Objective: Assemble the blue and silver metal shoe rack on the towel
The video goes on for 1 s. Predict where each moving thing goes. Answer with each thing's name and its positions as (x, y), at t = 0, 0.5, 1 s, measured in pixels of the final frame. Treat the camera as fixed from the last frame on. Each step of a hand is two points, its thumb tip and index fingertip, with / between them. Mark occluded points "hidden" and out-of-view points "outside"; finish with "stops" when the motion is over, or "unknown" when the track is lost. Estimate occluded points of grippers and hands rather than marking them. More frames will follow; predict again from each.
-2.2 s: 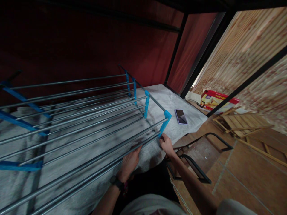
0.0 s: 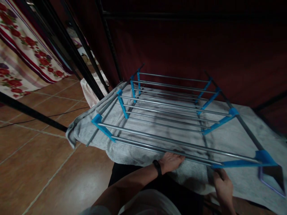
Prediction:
blue and silver shoe rack: (168, 116) (159, 112) (159, 112)
silver metal rod: (161, 151) (154, 149) (151, 147)
right hand: (215, 173)/(213, 170) (214, 170)/(211, 164) (211, 170)/(211, 162)

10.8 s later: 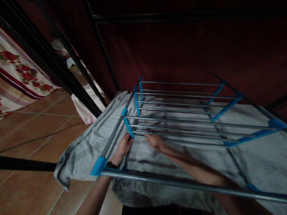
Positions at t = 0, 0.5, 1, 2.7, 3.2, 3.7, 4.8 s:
blue and silver shoe rack: (179, 122) (180, 123) (175, 122) (172, 123) (170, 121) (171, 121) (178, 123)

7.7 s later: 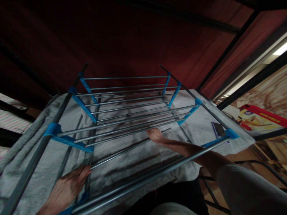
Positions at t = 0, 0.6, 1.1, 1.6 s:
left hand: (85, 175)/(91, 172) (83, 178)/(93, 173) (79, 177)/(92, 171) (86, 172)/(94, 168)

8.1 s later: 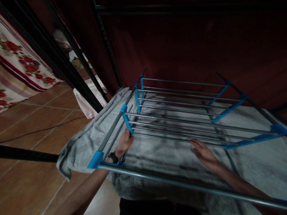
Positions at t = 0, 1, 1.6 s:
right hand: (194, 149)/(188, 143) (173, 141)/(169, 138) (173, 141)/(169, 139)

